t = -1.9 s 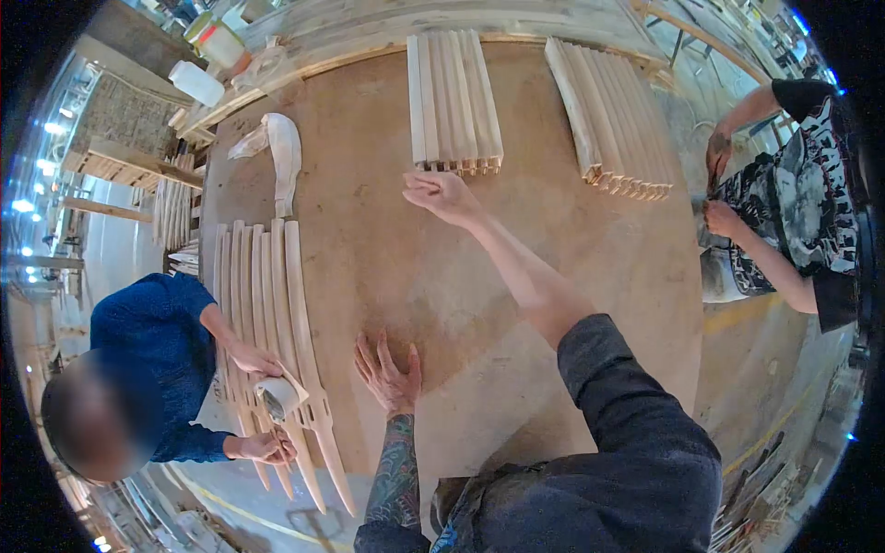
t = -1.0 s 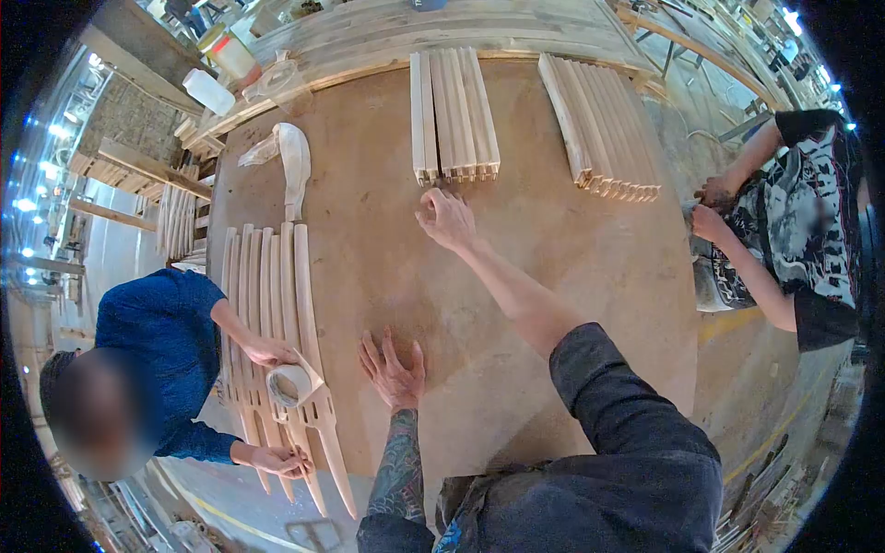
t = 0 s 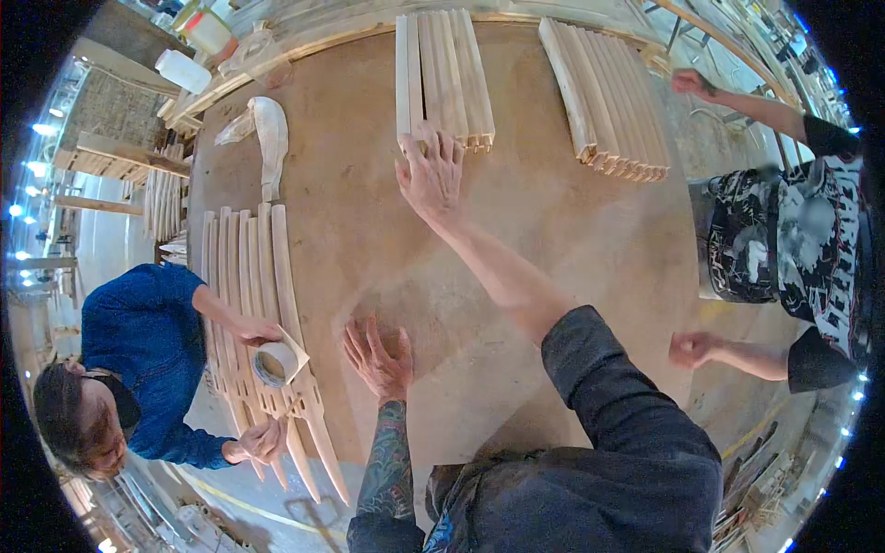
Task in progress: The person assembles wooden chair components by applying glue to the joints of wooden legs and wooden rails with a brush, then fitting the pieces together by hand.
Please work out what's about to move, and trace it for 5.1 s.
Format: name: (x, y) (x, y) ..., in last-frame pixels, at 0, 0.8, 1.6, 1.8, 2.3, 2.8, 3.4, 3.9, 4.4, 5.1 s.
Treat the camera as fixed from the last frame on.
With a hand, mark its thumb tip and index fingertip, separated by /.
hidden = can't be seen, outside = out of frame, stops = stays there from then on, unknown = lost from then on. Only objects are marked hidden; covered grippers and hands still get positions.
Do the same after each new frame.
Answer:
curved wooden rail with tenons: (402, 77) (402, 77) (388, 129) (405, 238) (543, 468) (551, 424) (559, 420) (546, 361) (523, 168) (495, 82)
left hand: (400, 334)/(369, 316) (401, 335)/(370, 318) (400, 335)/(368, 317) (402, 340)/(365, 321) (515, 457)/(510, 425) (537, 441)/(531, 416) (510, 469)/(509, 438) (527, 445)/(517, 421) (454, 368)/(429, 349) (455, 363)/(431, 342)
right hand: (400, 166)/(407, 135) (405, 165)/(419, 135) (404, 198)/(414, 194) (470, 312)/(479, 303) (653, 474)/(639, 450) (552, 453)/(557, 425) (579, 423)/(541, 406) (541, 410)/(526, 394) (531, 238)/(528, 217) (474, 157)/(481, 141)

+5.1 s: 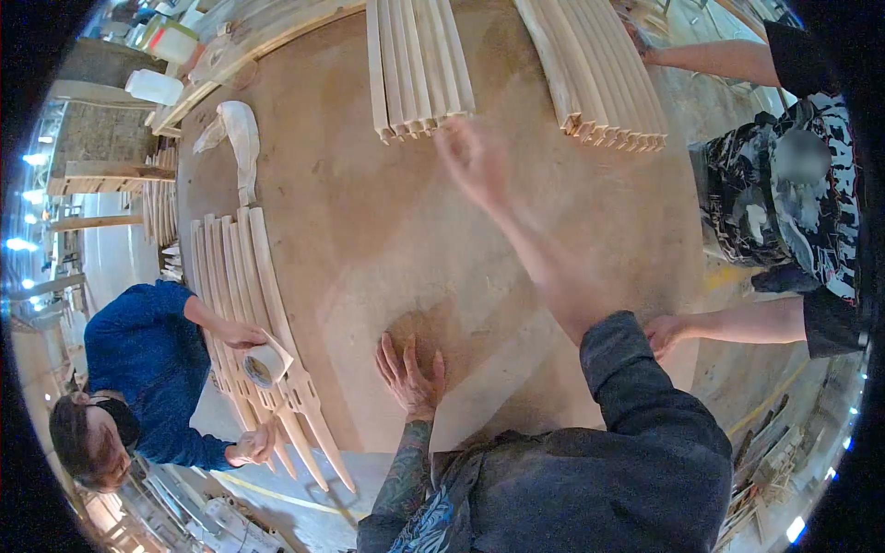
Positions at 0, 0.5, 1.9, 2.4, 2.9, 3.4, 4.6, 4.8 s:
left hand: (438, 355)/(411, 336) (436, 357)/(409, 337) (436, 362)/(409, 345) (424, 428)/(407, 412) (409, 466)/(398, 459) (412, 465)/(399, 459) (458, 486)/(454, 473) (452, 485)/(454, 476)
right hand: (436, 142)/(444, 122) (374, 170)/(376, 143) (489, 307)/(496, 291) (486, 439)/(489, 429) (484, 459)/(492, 449) (515, 457)/(516, 450) (527, 516)/(522, 507) (552, 547)/(552, 539)

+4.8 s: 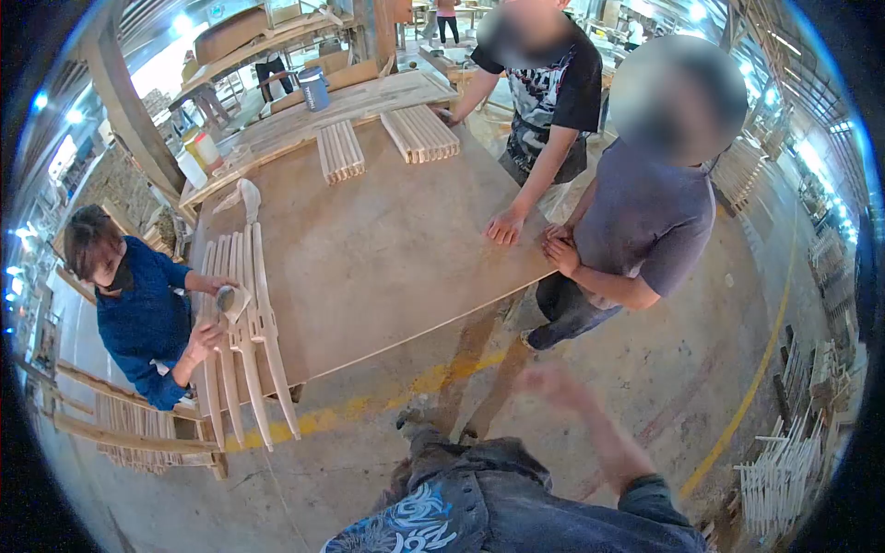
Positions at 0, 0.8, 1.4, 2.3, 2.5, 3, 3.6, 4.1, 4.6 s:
long tapered wooden leg with central mortises: (268, 322) (268, 322) (268, 322) (272, 324) (303, 317) (377, 298) (397, 300) (383, 279) (373, 274)
short tapered wooden leg with end mortises: (250, 282) (250, 282) (250, 282) (250, 282) (250, 282) (260, 279) (380, 240) (390, 238) (390, 238)
left hand: (411, 441)/(414, 444) (409, 468)/(407, 470) (390, 436)/(385, 434) (280, 348)/(263, 352) (292, 342)/(277, 340) (267, 294)/(251, 296) (354, 248)/(349, 239) (335, 203)/(335, 206) (253, 168)/(302, 169)
right hand: (525, 397)/(520, 390) (572, 374)/(576, 359) (556, 289)/(550, 275) (261, 293)/(255, 294) (296, 288)/(286, 289) (389, 273)/(377, 265) (408, 272)/(395, 265) (394, 255)/(383, 244) (370, 256)/(366, 244)

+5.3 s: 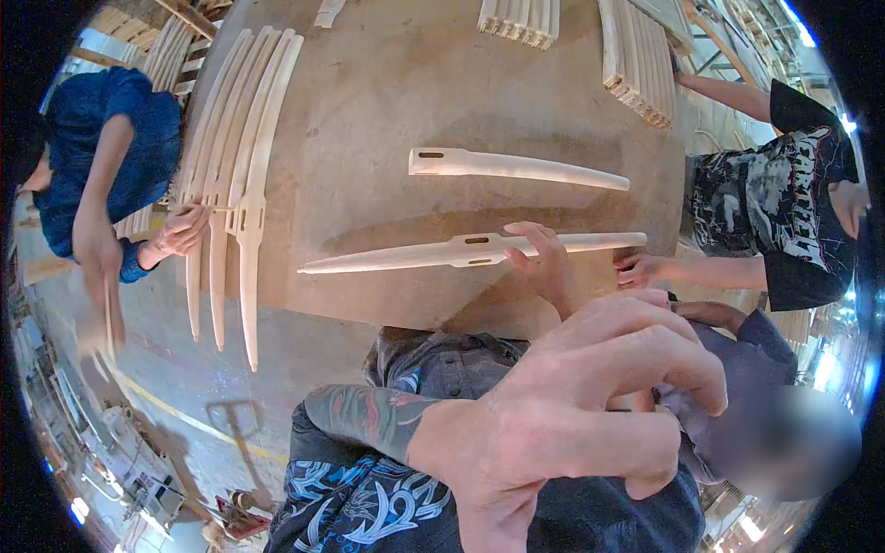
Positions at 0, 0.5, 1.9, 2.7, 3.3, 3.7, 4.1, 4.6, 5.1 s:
longer wooden rail with tenons: (610, 36) (610, 36) (622, 59) (594, 70) (621, 92) (657, 126) (595, 129) (597, 84) (607, 25)
left hand: outside/(618, 464) (613, 293)/(599, 252) (473, 178)/(482, 155) (458, 228)/(459, 206) (450, 269)/(445, 237) (437, 262)/(438, 230) (525, 208)/(517, 202) (594, 135)/(587, 138) (526, 120)/(519, 100)
right hand: (508, 251)/(510, 227) (534, 198)/(537, 182) (617, 82)/(619, 84) (578, 99)/(593, 109) (603, 125)/(601, 112) (589, 173)/(592, 153) (615, 153)/(564, 144) (608, 104)/(589, 107) (605, 53)/(617, 55)

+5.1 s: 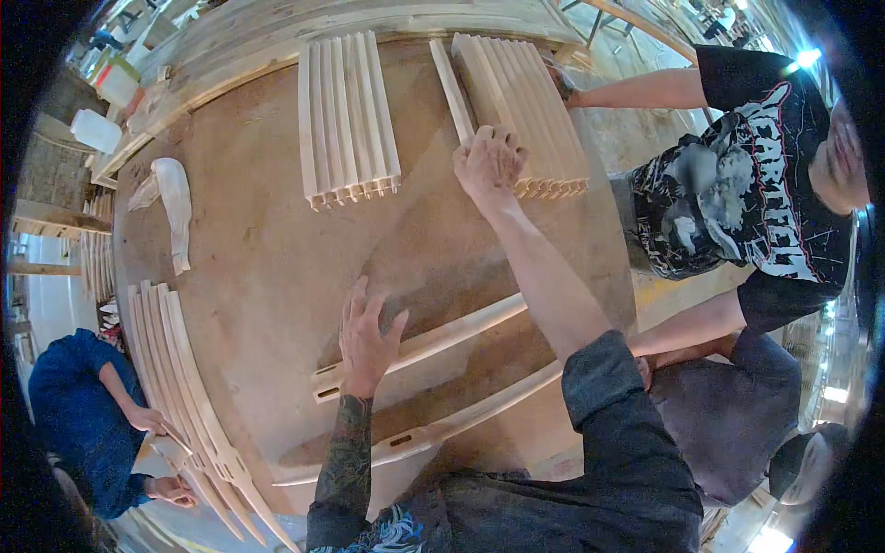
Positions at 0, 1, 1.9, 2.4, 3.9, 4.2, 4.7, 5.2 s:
curved wooden rail with tenons: (386, 102) (384, 109) (433, 455) (425, 453) (406, 473) (406, 457) (429, 395) (412, 429)
long tapered wooden leg with central mortises: (405, 445) (405, 445) (405, 445) (405, 445) (405, 445) (405, 445) (392, 459) (394, 457)
longer wooden rail with tenons: (455, 102) (472, 113) stops
left hand: (401, 315)/(384, 293) (405, 329)/(393, 295) (419, 464)/(453, 446) (353, 549)/(361, 499) (405, 525)/(406, 500) (396, 501)/(381, 485) (381, 476)/(364, 466) (379, 471)/(362, 462)
right hand: (466, 149)/(481, 140) (391, 157)/(406, 154) (495, 465)/(502, 433) (458, 405)/(451, 375) (409, 502)/(397, 473) (412, 503)/(403, 469) (406, 451)/(399, 424) (395, 475)/(386, 450)

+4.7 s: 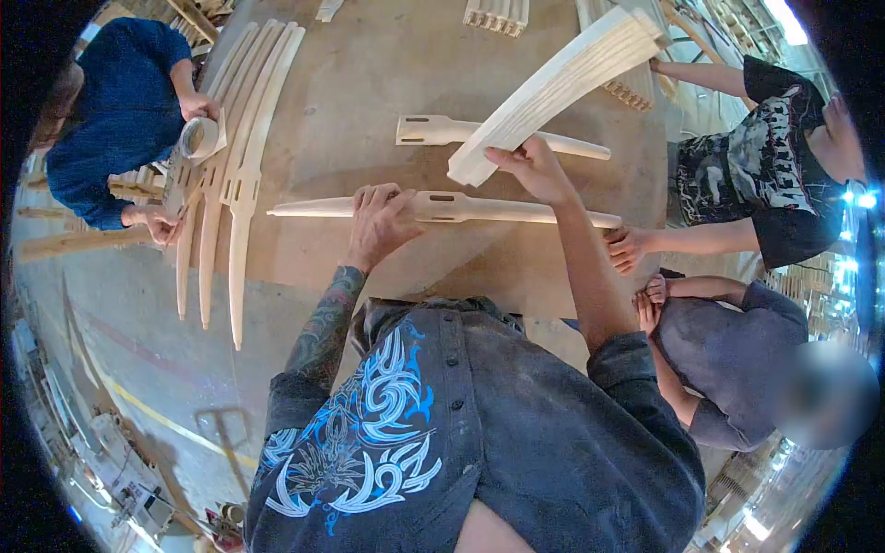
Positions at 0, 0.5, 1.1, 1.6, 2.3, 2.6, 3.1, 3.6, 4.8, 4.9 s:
curved wooden rail with tenons: (542, 94) (522, 107) (464, 118) (447, 142) (434, 104) (432, 121) (428, 120) (422, 115) (405, 125) (415, 130)
short tapered wooden leg with end mortises: (463, 131) (463, 131) (463, 131) (524, 133) (544, 14) (586, 41) (617, 28) (632, 35) (639, 44) (649, 51)
left hand: (417, 226)/(414, 195) (416, 222)/(412, 195) (418, 229)/(415, 196) (473, 177)/(467, 140) (453, 68)/(446, 42) (457, 87)/(457, 63) (461, 88)/(464, 64) (458, 67)/(462, 49) (377, 201)/(400, 215) (378, 182)/(399, 199)
right hand: (490, 151)/(489, 138) (466, 174)/(466, 154) (443, 200)/(448, 186) (474, 163)/(465, 137) (513, 5)/outside (546, 66)/(541, 11) (587, 55)/(586, 17) (597, 48)/outside (405, 67)/outside (434, 75)/(393, 8)

